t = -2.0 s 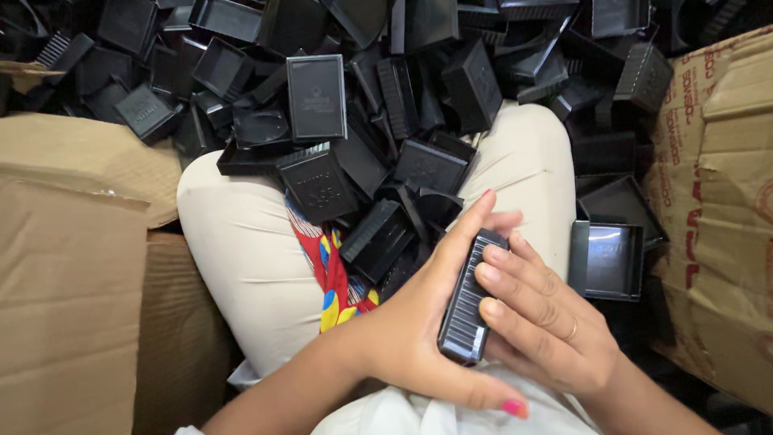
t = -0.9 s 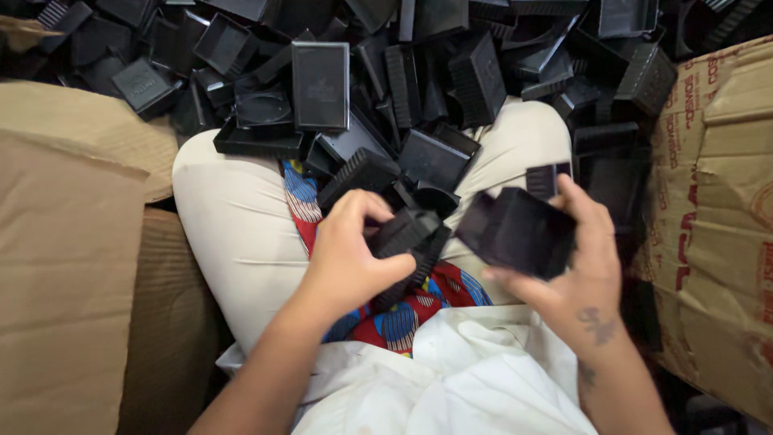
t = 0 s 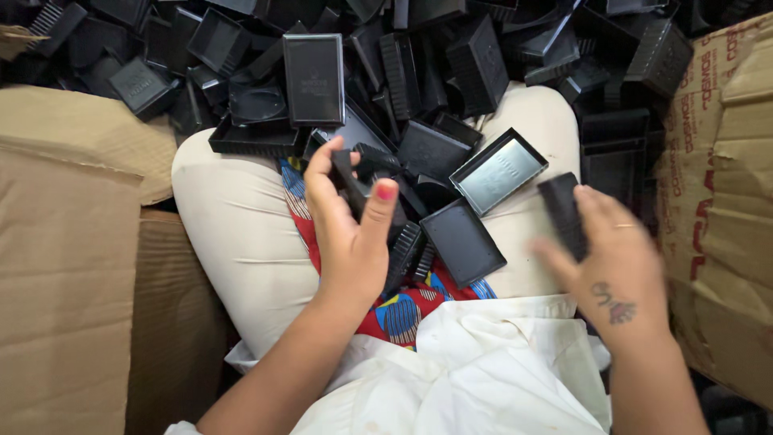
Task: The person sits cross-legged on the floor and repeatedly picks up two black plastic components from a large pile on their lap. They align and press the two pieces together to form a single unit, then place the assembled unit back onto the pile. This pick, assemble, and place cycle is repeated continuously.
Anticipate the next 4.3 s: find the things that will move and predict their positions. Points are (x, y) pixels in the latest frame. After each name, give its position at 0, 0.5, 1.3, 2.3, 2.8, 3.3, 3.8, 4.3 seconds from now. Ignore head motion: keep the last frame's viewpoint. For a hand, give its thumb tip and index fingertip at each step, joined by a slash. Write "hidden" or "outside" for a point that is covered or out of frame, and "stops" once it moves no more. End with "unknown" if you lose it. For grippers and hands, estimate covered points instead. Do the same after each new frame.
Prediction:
black ribbed plastic lid: (563, 214) (482, 246) hidden hidden hidden hidden hidden hidden
black notched plastic base: (350, 181) (453, 235) hidden hidden hidden hidden hidden hidden
black notched plastic base: (463, 242) (461, 239) (460, 236) (482, 268) (486, 243) hidden hidden hidden
black ribbed plastic lid: hidden (369, 222) (392, 221) (449, 265) (476, 231) (524, 232) hidden hidden
left hand: (388, 190)/(342, 147) (433, 281)/(450, 185) (402, 242)/(369, 186) (449, 320)/(462, 224) (469, 274)/(467, 217) (461, 253)/(468, 214) (436, 278)/(379, 191) (436, 306)/(421, 230)
right hand: (544, 242)/(589, 191) (456, 314)/(501, 234) (465, 257)/(485, 227) (470, 324)/(490, 234) (489, 276)/(508, 211) (495, 250)/(541, 205) (647, 162)/(738, 120) (617, 178)/(659, 136)

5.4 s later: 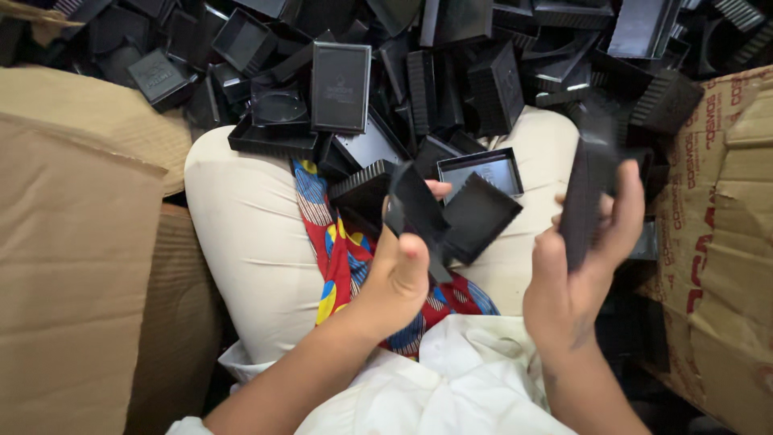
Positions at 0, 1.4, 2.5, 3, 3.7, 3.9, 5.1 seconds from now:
black notched plastic base: (479, 217) (479, 217) (449, 214) (462, 226) (538, 268) (512, 281) (489, 271)
black plastic case half: hidden hidden (550, 254) (564, 136) hidden hidden hidden
black ribbed plastic lid: hidden hidden hidden hidden (567, 215) (522, 218) (511, 279)
left hand: (410, 248)/(431, 184) (465, 292)/(430, 202) (444, 215)/(442, 177) (431, 216)/(444, 175) (502, 286)/(498, 219) (504, 274)/(512, 240) (473, 306)/(501, 215)
right hand: (501, 248)/(600, 179) (698, 254)/(767, 209) (595, 255)/(602, 248) (528, 190)/(596, 145) (568, 239)/(600, 204) (526, 259)/(551, 209) (489, 298)/(533, 222)

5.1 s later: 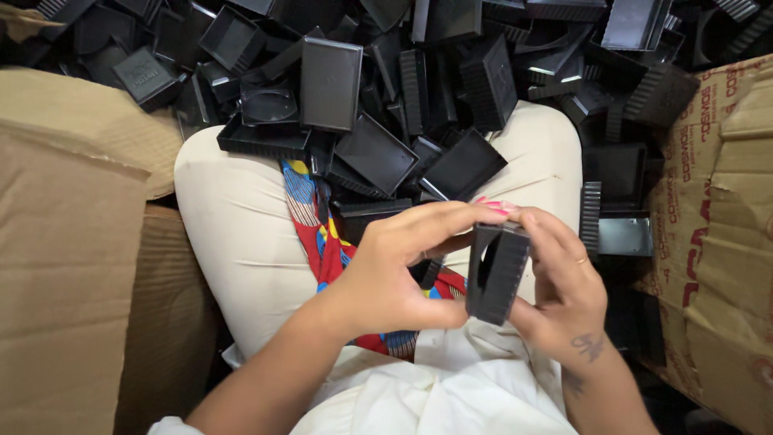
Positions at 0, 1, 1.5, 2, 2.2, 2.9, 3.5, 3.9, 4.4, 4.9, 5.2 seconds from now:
black notched plastic base: hidden (437, 266) (179, 269) hidden hidden hidden hidden hidden hidden hidden hidden
black ribbed plastic lid: (368, 217) (441, 188) (513, 207) (511, 199) (524, 194) (479, 246) (465, 316) (630, 274) hidden hidden hidden
black notched plastic base: hidden hidden (424, 277) (428, 278) (440, 279) (453, 240) (451, 321) hidden hidden hidden hidden
black notched plastic base: hidden hidden hidden (360, 177) (360, 177) (360, 177) (360, 177) (360, 177) (420, 226) (388, 205) (408, 221)
left hand: (469, 304)/(495, 212) (420, 259)/(406, 237) (371, 189)/(349, 169) (440, 244)/(402, 221) (457, 245)/(404, 201) (460, 299)/(465, 196) (466, 267)/(493, 278) (499, 312)/(488, 240) (414, 224)/(404, 207) (341, 146)/(394, 163) (372, 168)/(413, 179)
right hand: (486, 294)/(529, 218) (467, 197)/(470, 156) (492, 256)/(529, 200) (498, 250)/(540, 167) (501, 246)/(541, 167) (476, 293)/(490, 211) (476, 271)/(482, 267) (588, 242)/(597, 252) (462, 196)/(478, 169) (498, 209)/(532, 190) (473, 200)/(513, 188)

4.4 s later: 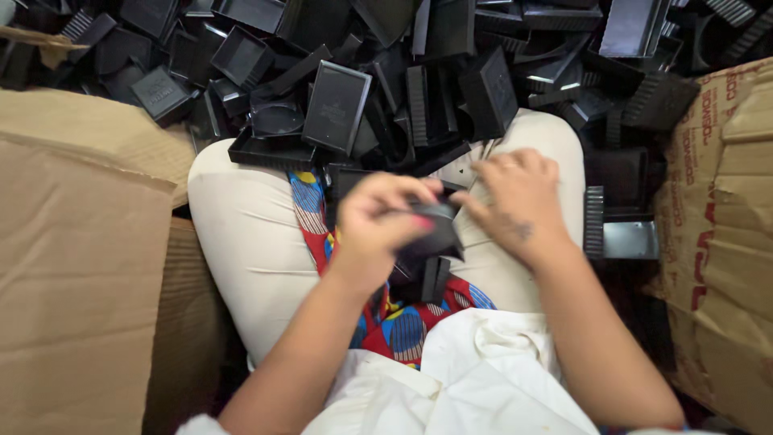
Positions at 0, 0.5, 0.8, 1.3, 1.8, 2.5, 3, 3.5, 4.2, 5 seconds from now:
black notched plastic base: (425, 232) (393, 212) (413, 227) (408, 219) hidden hidden hidden hidden hidden hidden
black ribbed plastic lid: hidden (524, 171) (510, 172) (429, 218) hidden hidden hidden hidden hidden hidden
black ribbed plastic lid: hidden hidden hidden hidden hidden (434, 209) (376, 226) (380, 231) (407, 221) (388, 208)
left hand: (419, 230)/(409, 214) (347, 155)/(398, 171) (378, 176)/(418, 187) (369, 199)/(402, 164) (445, 224)/(411, 150) (410, 226)/(387, 169) (364, 189)/(369, 171) (346, 186)/(362, 176) (390, 202)/(411, 188) (408, 229)/(411, 152)
right hand: (467, 202)/(482, 175) (502, 214)/(536, 196) (478, 206)/(517, 193) (432, 276)/(444, 222) (631, 176)/(709, 125) (441, 209)/(432, 181) (443, 173)/(445, 156) (427, 195)/(453, 146) (418, 258)/(420, 188) (464, 172)/(448, 190)

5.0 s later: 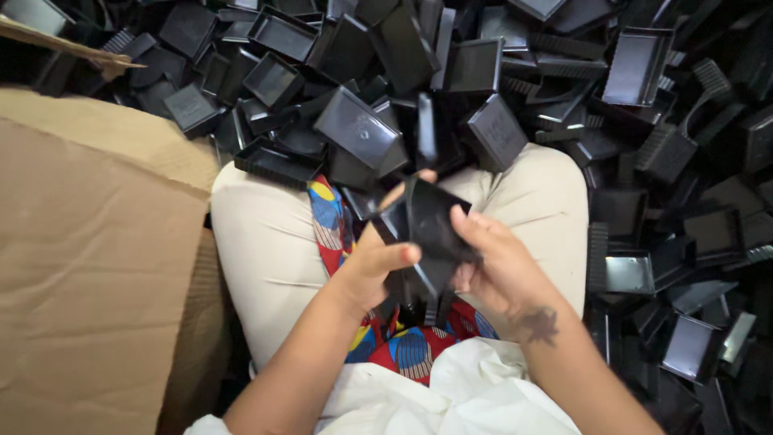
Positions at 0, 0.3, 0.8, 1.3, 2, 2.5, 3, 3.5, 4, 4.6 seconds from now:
black ribbed plastic lid: (396, 230) (398, 222) (439, 271) (453, 241) (439, 217) (444, 221) (446, 232) (459, 302) (430, 334) (430, 334)
black notched plastic base: (437, 220) (467, 225) (461, 258) (512, 232) (465, 240) (487, 232) (463, 241) (442, 312) hidden hidden
black embossed plastic base: (356, 127) (356, 127) (356, 127) (356, 127) (356, 127) (356, 127) (356, 127) (356, 127) (367, 125) (484, 217)
black ribbed plastic lid: (493, 132) (493, 132) (493, 132) (493, 132) (493, 132) (493, 132) (493, 132) (493, 132) (495, 132) (500, 224)
left hand: (416, 252)/(420, 178) (434, 263)/(435, 201) (412, 233)/(445, 230) (455, 245)/(465, 226) (440, 258)/(418, 207) (451, 270)/(424, 204) (454, 289)/(414, 205) (483, 339)/(467, 257) (408, 192)/(422, 152) (478, 279)/(483, 176)
right hand: (469, 200)/(453, 216) (509, 217)/(488, 218) (439, 316)/(468, 242) (483, 279)/(517, 226) (453, 298)/(478, 237) (468, 298)/(488, 242) (450, 319)/(469, 256) (444, 337)/(446, 271) (480, 173)/(506, 119) (473, 282)/(500, 201)

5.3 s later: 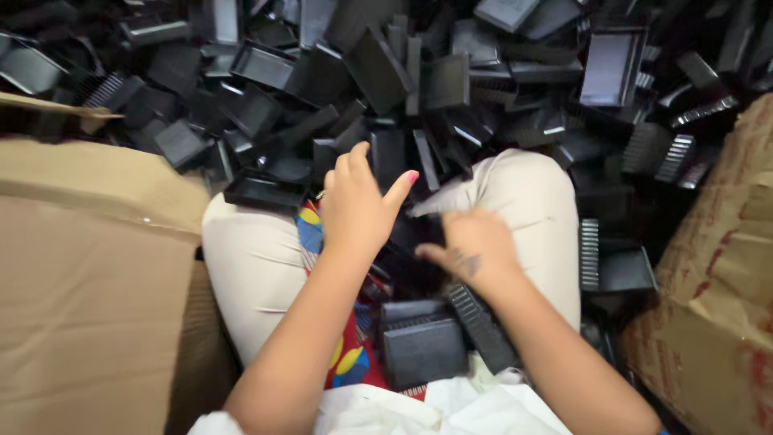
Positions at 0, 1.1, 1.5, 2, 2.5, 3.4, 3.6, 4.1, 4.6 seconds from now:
black notched plastic base: (386, 157) (426, 211) (480, 259) hidden hidden hidden hidden hidden hidden
black ribbed plastic lid: (425, 236) (456, 232) (491, 260) (505, 313) hidden hidden hidden hidden hidden
black plastic case half: hidden hidden hidden hidden (527, 176) (501, 273) (682, 238) hidden hidden
black plastic case half: hidden hidden hidden hidden hidden (593, 298) (598, 292) (606, 282) (639, 294)
black plastic case half: hidden hidden hidden hidden hidden hidden hidden (437, 252) (447, 228)
left hand: (411, 182)/(374, 158) (426, 251)/(431, 195) (493, 284)/(481, 252) (397, 271)/(395, 193) (348, 247)/(380, 208) (483, 341)/(527, 245) (496, 308)/(504, 231) (445, 276)/(440, 236) (434, 243)/(427, 212)
right hand: (425, 243)/(448, 224) (446, 271)/(479, 202) (503, 269)/(483, 231) (469, 244)/(460, 234) (527, 199)/(547, 190) (517, 285)/(477, 268) (679, 275)/(636, 220) (584, 296)/(638, 261) (630, 293)/(682, 270)

